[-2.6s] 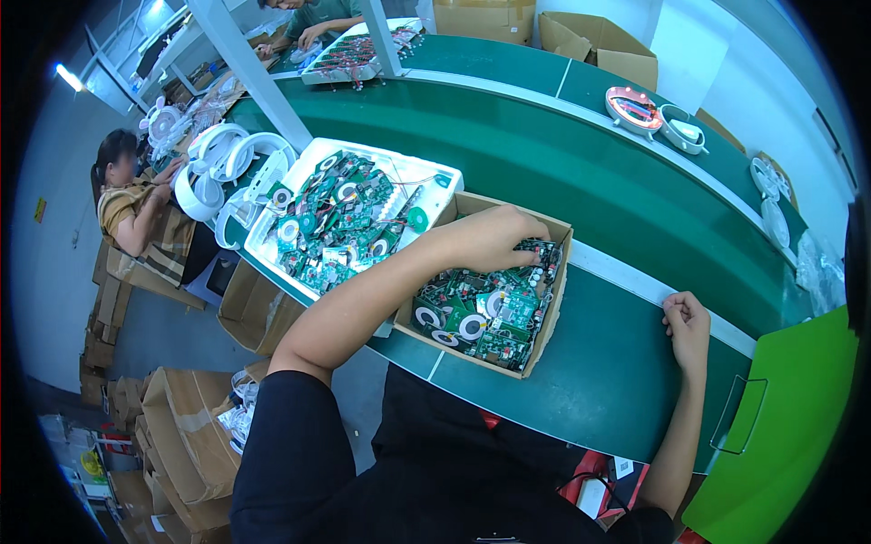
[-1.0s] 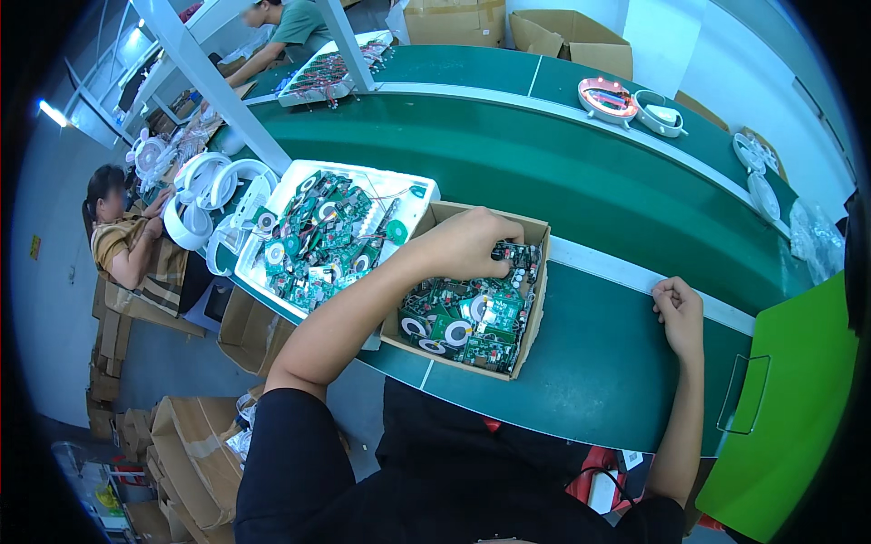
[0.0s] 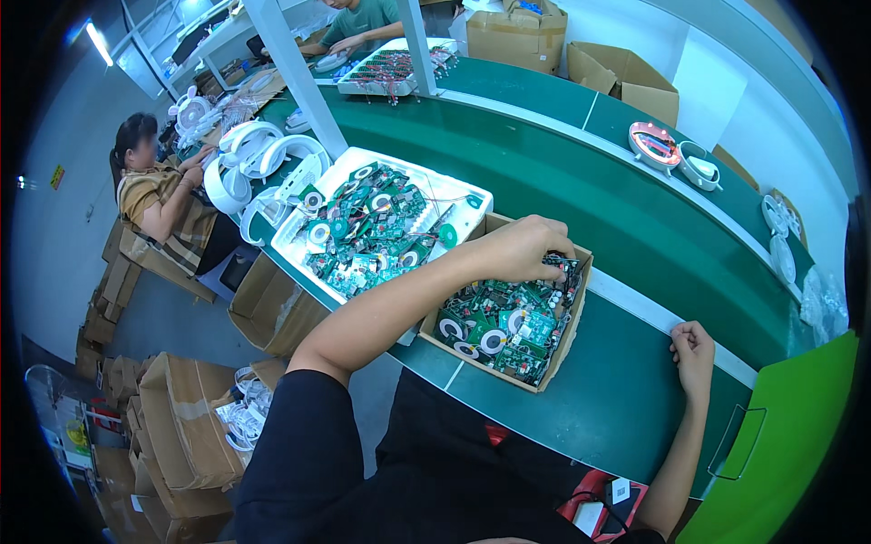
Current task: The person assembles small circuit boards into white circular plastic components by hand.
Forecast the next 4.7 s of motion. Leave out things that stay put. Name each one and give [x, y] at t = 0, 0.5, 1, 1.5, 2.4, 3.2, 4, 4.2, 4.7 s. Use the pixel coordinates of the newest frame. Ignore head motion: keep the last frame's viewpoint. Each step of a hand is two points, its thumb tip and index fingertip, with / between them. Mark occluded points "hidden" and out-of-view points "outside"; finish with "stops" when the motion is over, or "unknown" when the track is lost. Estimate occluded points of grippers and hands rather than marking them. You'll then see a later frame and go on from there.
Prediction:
white circular plastic housing: hidden [354, 116] [354, 116] [354, 116] [354, 116] [667, 246] [658, 389] [651, 386] [650, 387]
small green circuit board: hidden hidden hidden hidden hidden hidden [533, 326] [528, 326] [534, 298]
left hand: [561, 279]/[568, 261] [556, 286]/[561, 266] [554, 292]/[557, 271] [553, 298]/[558, 276] [444, 136]/[432, 122] [610, 252]/[625, 240] [529, 324]/[546, 308] [521, 322]/[538, 308] [528, 278]/[533, 274]
right hand: [676, 330]/[674, 335] [676, 331]/[674, 335] [676, 333]/[673, 337] [675, 333]/[672, 336] [672, 328]/[670, 332] [696, 310]/[687, 321] [622, 345]/[640, 316] [623, 354]/[630, 330] [626, 363]/[626, 333]

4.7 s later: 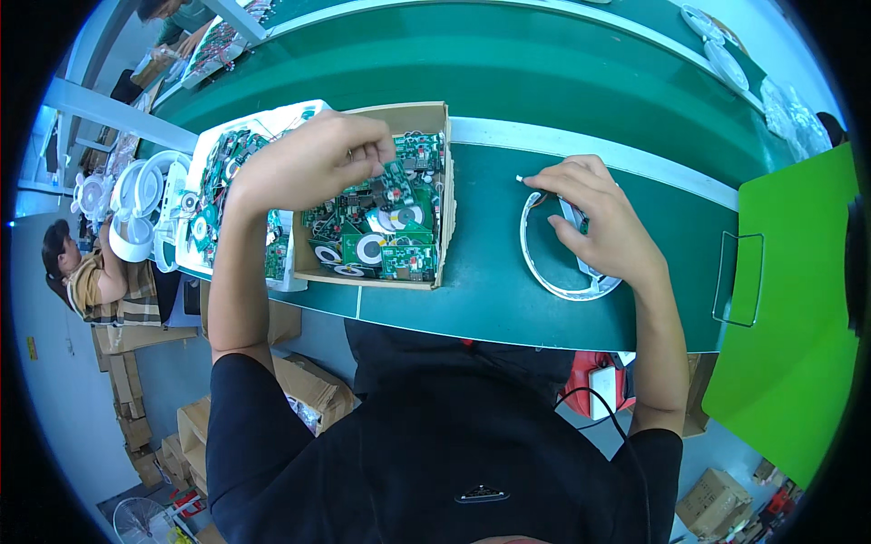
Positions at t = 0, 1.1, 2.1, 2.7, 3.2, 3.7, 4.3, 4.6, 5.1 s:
small green circuit board: [395, 184] [503, 167] [532, 182] stops
left hand: [377, 165]/[381, 158] [492, 146]/[504, 129] [514, 206]/[531, 170] [511, 187]/[523, 168] [510, 188]/[516, 175] [512, 191]/[527, 170] stops
right hand: [552, 217]/[535, 180] [546, 199]/[546, 179] [542, 202]/[547, 196] [544, 198]/[551, 182] [543, 197]/[548, 183] [541, 196]/[544, 187] [555, 195]/[560, 172] [563, 189]/[574, 172] [554, 196]/[553, 167]

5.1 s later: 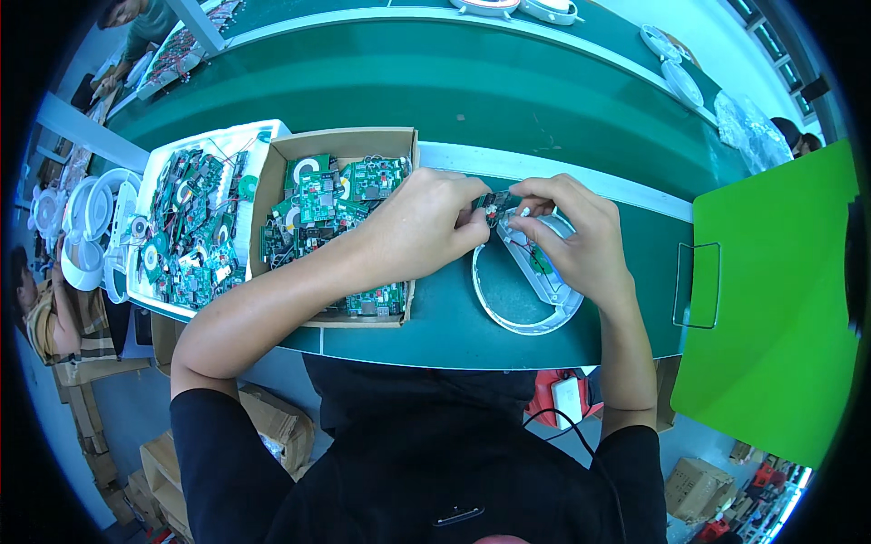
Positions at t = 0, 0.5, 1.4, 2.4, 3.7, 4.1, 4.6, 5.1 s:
white circular plastic housing: [529, 272] [529, 272] [529, 284] [527, 283] [528, 289] stops
small green circuit board: [495, 207] [492, 203] [495, 199] [503, 196] [501, 207] [499, 208] [494, 202] [484, 221]
left hand: [479, 217]/[487, 199] [477, 213]/[484, 194] [474, 208]/[487, 186] [479, 223]/[501, 193] [482, 232]/[497, 207] [486, 236]/[495, 211] [489, 216]/[500, 190] [480, 231]/[487, 214]
right hand: [519, 222]/[519, 193] [523, 256]/[519, 223] [501, 224]/[502, 211] [507, 220]/[513, 214] [503, 231]/[517, 228] [502, 233]/[513, 230] [501, 218]/[501, 216] [503, 229]/[509, 208]

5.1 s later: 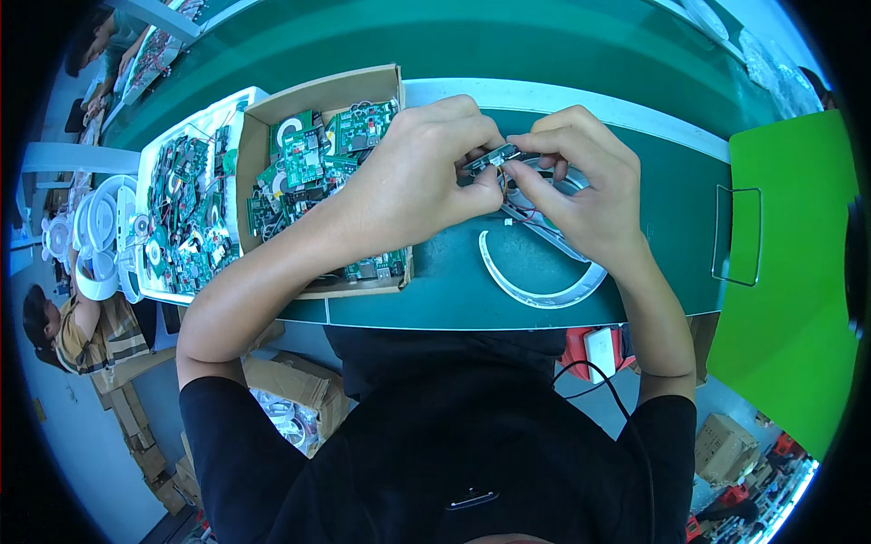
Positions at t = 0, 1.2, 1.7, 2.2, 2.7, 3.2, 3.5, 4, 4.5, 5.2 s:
small green circuit board: [490, 159] [486, 124] [492, 133] [500, 134] [503, 136] [520, 136] [517, 139] [512, 142] [495, 141] [501, 145]
left hand: [486, 172]/[493, 151] [476, 140]/[471, 121] [475, 148]/[476, 125] [481, 150]/[484, 127] [494, 154]/[489, 128] [495, 169]/[513, 134] [494, 175]/[513, 137] [491, 174]/[506, 137] [470, 147]/[469, 130] [480, 161]/[491, 133]
right hand: [514, 168]/[518, 142] [525, 182]/[534, 170] [515, 164]/[517, 158] [526, 156]/[532, 154] [521, 158]/[525, 153] [533, 153]/[530, 163] [528, 159]/[527, 169] [526, 164]/[535, 167] [539, 181]/[558, 172] [531, 157]/[536, 154]

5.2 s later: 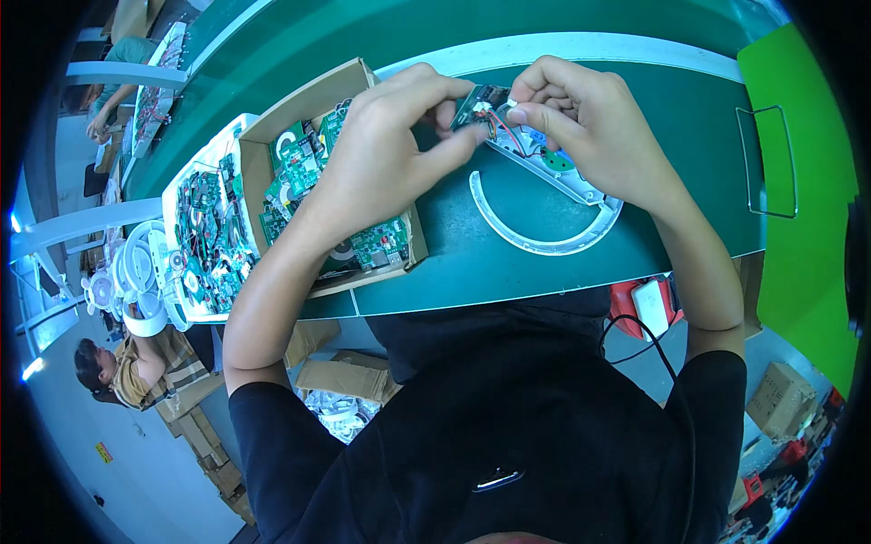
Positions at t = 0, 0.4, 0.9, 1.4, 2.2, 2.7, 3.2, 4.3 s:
small green circuit board: [480, 107] [473, 90] [486, 108] [478, 119] [488, 142] [487, 127] [490, 127] [511, 118]
left hand: [463, 128]/[467, 98] [468, 107]/[453, 96] [484, 136]/[474, 95] [473, 137]/[463, 115] [486, 160]/[480, 140] [482, 143]/[476, 123] [479, 144]/[485, 109] [479, 145]/[484, 115]
right hand: [515, 113]/[522, 108] [512, 115]/[518, 110] [509, 124]/[516, 120] [513, 124]/[520, 121] [518, 148]/[520, 146] [531, 105]/[530, 94] [527, 115]/[520, 100] [541, 115]/[526, 98]

